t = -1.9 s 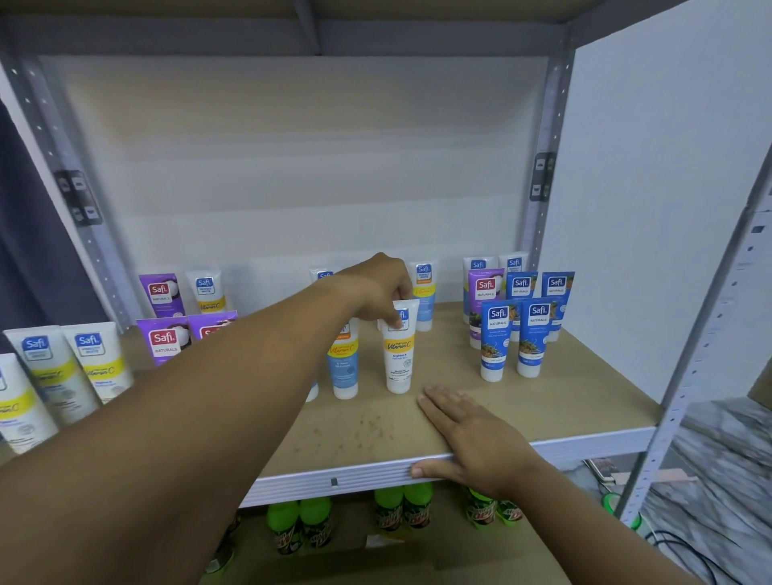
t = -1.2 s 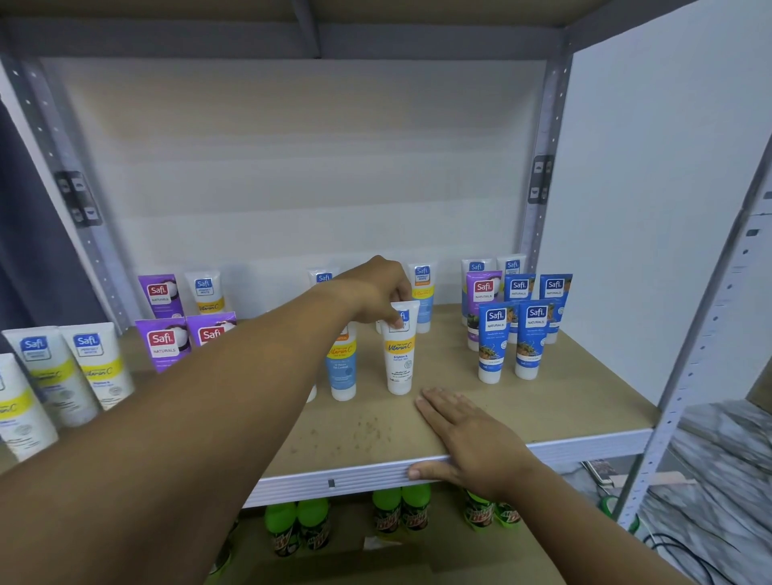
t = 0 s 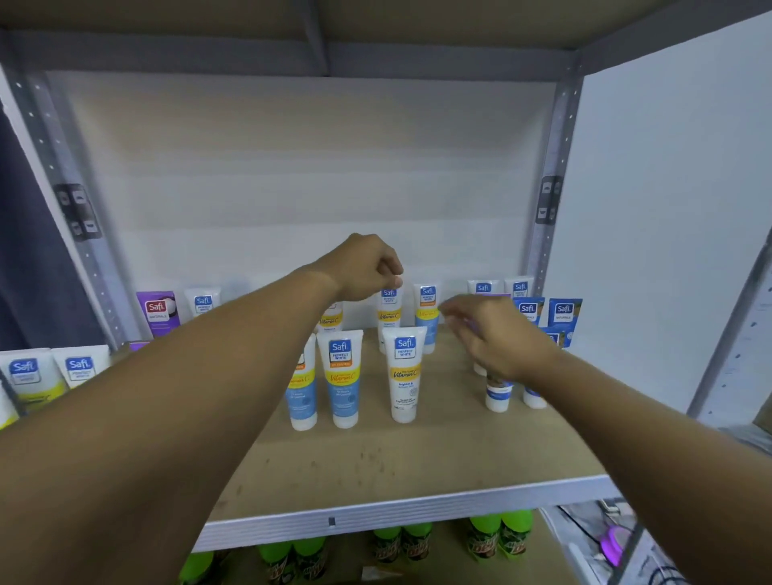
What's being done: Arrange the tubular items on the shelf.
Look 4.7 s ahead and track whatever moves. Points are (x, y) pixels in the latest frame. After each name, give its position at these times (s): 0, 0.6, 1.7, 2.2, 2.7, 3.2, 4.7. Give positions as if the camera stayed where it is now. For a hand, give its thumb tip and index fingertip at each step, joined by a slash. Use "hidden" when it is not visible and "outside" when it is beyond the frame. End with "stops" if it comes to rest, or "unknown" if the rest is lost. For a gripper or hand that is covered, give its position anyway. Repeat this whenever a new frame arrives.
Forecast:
white Safi Vitamin C tube: (388, 315) (389, 315) (351, 238) (278, 392) (265, 423) stops
white, yellow and light blue Safi tube: (427, 317) (426, 312) (428, 240) (367, 388) (340, 426) (332, 425) (329, 422)
left hand: (400, 280)/(399, 272) (396, 297)/(393, 278) (346, 207)/(349, 196) (273, 351)/(280, 338) (262, 390)/(272, 370) (261, 391)/(271, 371) (253, 390)/(253, 373)
right hand: (451, 316)/(442, 315) (430, 287)/(423, 269) (439, 199)/(428, 190) (372, 343)/(363, 325) (345, 382)/(338, 370) (339, 380)/(332, 367) (342, 387)/(346, 365)

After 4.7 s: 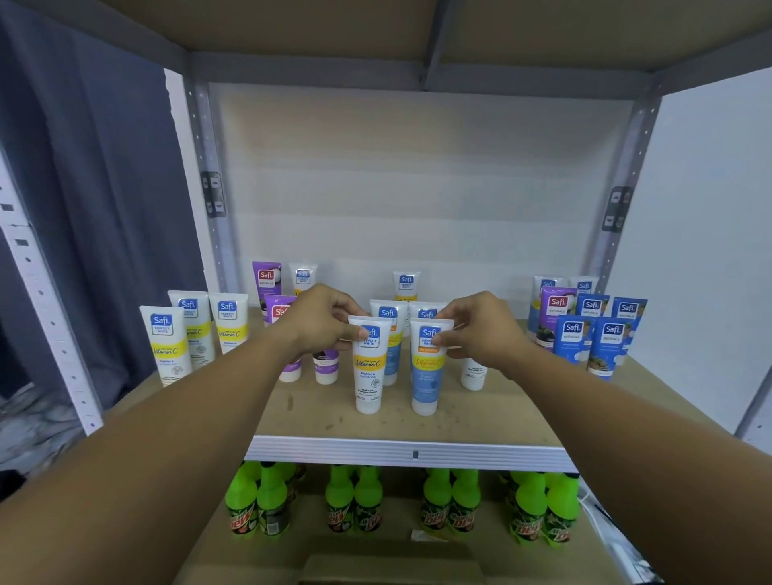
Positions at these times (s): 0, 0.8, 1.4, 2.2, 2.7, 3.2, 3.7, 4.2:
white Safi Vitamin C tube: (369, 364) (398, 391) (521, 373) (519, 361) (515, 351) (510, 349) stops
white, yellow and light blue Safi tube: (427, 365) (445, 384) stops
left hand: (365, 336)/(363, 324) (399, 356)/(399, 344) (534, 345)/(533, 333) (546, 330)/(549, 316) (541, 319)/(545, 305) (537, 318)/(539, 306) (529, 316)/(533, 308) (527, 315)/(529, 306)
right hand: (435, 342)/(438, 326) (477, 426)/(479, 399) (554, 450)/(545, 410) (564, 449)/(547, 406) stops

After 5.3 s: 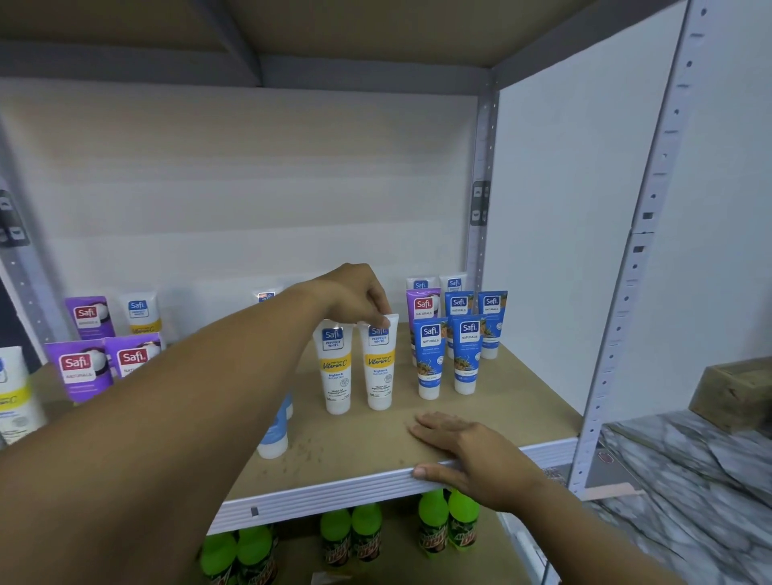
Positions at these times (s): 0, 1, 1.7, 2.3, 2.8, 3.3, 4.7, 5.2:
purple Safi Naturals tube: (421, 312) (423, 312) (417, 252) (385, 334) (373, 390) (372, 388) (149, 466) (43, 461)
dark blue Safi Naturals tube: (457, 308) (457, 314) (461, 263) (453, 337) (445, 390) (442, 379) (436, 384) (436, 384)
left hand: (388, 321)/(389, 315) (431, 297)/(426, 288) (423, 221)/(415, 213) (394, 287)/(386, 279) (381, 350)/(375, 342) (381, 349)/(376, 337) (169, 407)/(174, 398) (71, 405)/(77, 394)
right hand: (414, 467)/(407, 418) (457, 300)/(450, 290) (467, 233)/(462, 228) (458, 306)/(450, 294) (448, 358)/(443, 352) (444, 349)/(437, 340) (278, 514)/(276, 496) (143, 521)/(152, 485)

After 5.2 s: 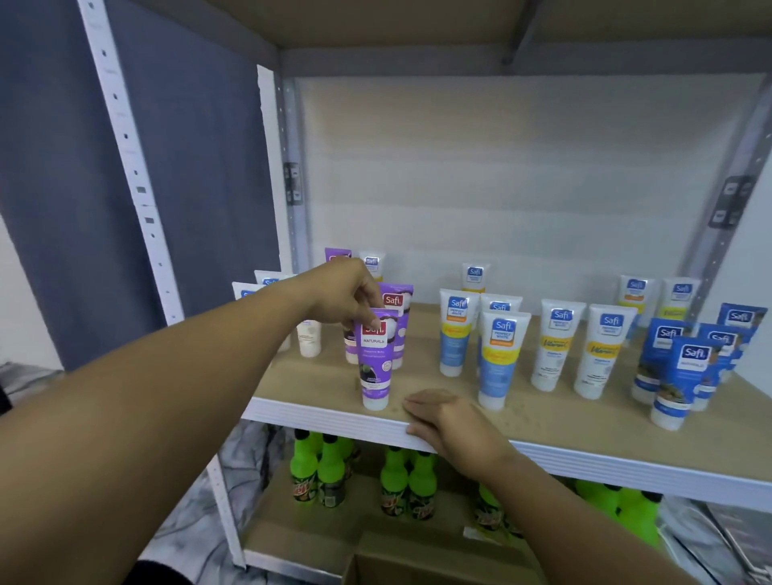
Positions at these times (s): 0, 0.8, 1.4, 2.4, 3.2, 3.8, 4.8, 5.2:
purple Safi Naturals tube: (376, 358) (350, 343) stops
purple Safi Naturals tube: (338, 256) (338, 256) (338, 256) (338, 256) (338, 256) (338, 256) (339, 279) (342, 235)
white Safi Vitamin C tube: (372, 265) (372, 265) (372, 265) (372, 265) (372, 265) (372, 265) (371, 279) (381, 234)
left hand: (378, 324)/(378, 318) (354, 306)/(355, 298) (347, 310)/(353, 298) (350, 307)/(356, 294) (350, 307)/(356, 294) (340, 233)/(349, 228) (342, 260)/(344, 257) (337, 214)/(343, 213)
right hand: (407, 424)/(405, 401) (367, 422)/(363, 374) (368, 422)/(364, 374) (366, 424)/(364, 375) (366, 424)/(363, 375) (375, 253)/(375, 267) (374, 260)/(371, 251) (388, 209)/(383, 198)

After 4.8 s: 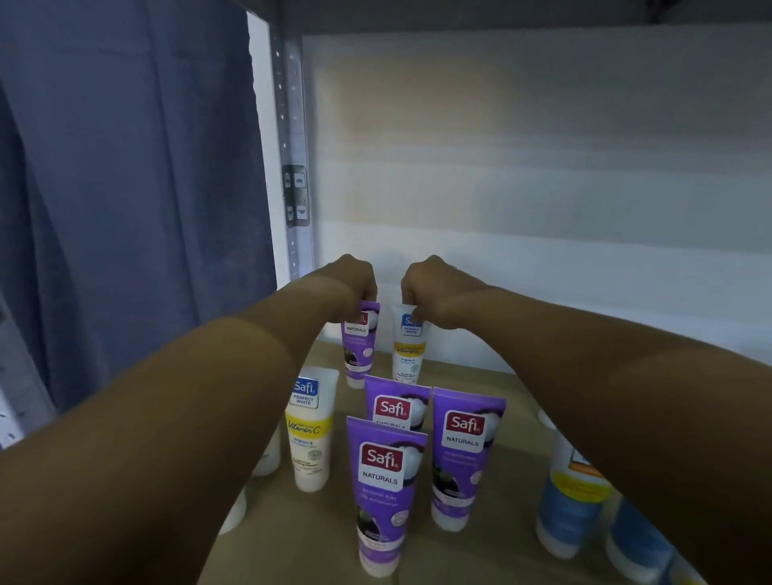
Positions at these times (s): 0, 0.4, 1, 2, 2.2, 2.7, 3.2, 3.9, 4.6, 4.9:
purple Safi Naturals tube: (359, 344) (370, 288) (532, 306) (480, 538) (477, 533) (473, 530) (467, 527) stops
white Safi Vitamin C tube: (409, 346) (437, 290) (689, 302) (595, 582) (583, 571) (577, 560) (579, 563) (580, 566) (584, 578) outside
left hand: (364, 314)/(367, 307) (362, 252)/(372, 249) (523, 204)/(519, 177) (486, 472)/(494, 445) (485, 469)/(489, 439) (474, 466)/(476, 435) (474, 466)/(473, 431) (474, 466)/(474, 435) (476, 477)/(477, 436) (468, 471)/(481, 427)
right hand: (414, 317)/(409, 301) (449, 247)/(440, 227) (676, 185)/(658, 149) (599, 500)/(589, 471) (589, 494)/(578, 464) (573, 499)/(563, 461) (578, 504)/(565, 465) (580, 504)/(565, 468) (587, 516)/(569, 475) (582, 520)/(564, 484)

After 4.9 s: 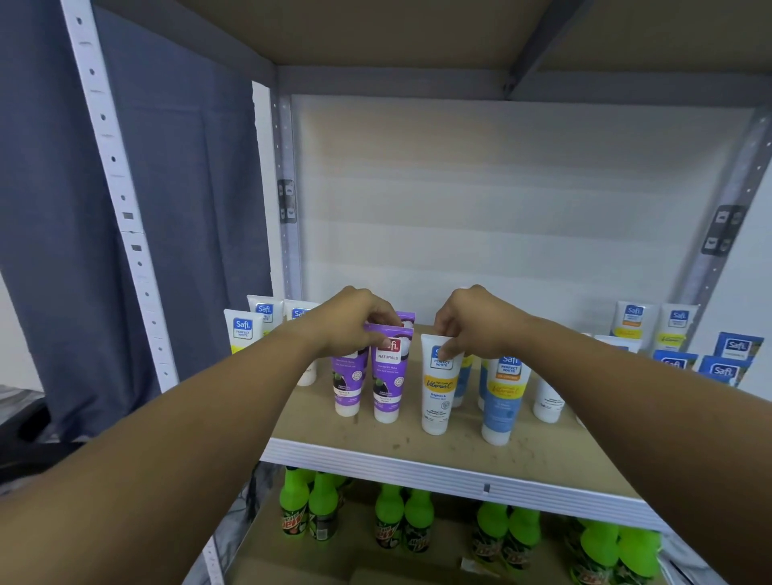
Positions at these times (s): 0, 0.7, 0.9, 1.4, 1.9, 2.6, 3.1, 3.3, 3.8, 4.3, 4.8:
white Safi Vitamin C tube: (439, 384) (479, 411) (533, 428) (586, 416) (571, 403) stops
left hand: (389, 340)/(398, 323) (428, 458)/(431, 435) (463, 479)/(467, 453) (505, 485)/(507, 464) (491, 486)/(496, 450) (490, 485)/(490, 442) (491, 486)/(489, 443) (490, 486)/(488, 443) (493, 487)/(491, 443) (489, 375)/(483, 385) (505, 270)/(505, 260)
right hand: (440, 355)/(435, 342) (487, 378)/(480, 364) (545, 393)/(534, 379) (597, 384)/(589, 369) (582, 371)/(572, 358) (580, 366)/(569, 352) (584, 368)/(569, 352) (584, 369)/(568, 353) (583, 372)/(569, 353) (591, 324)/(587, 312) (630, 290)/(622, 278)

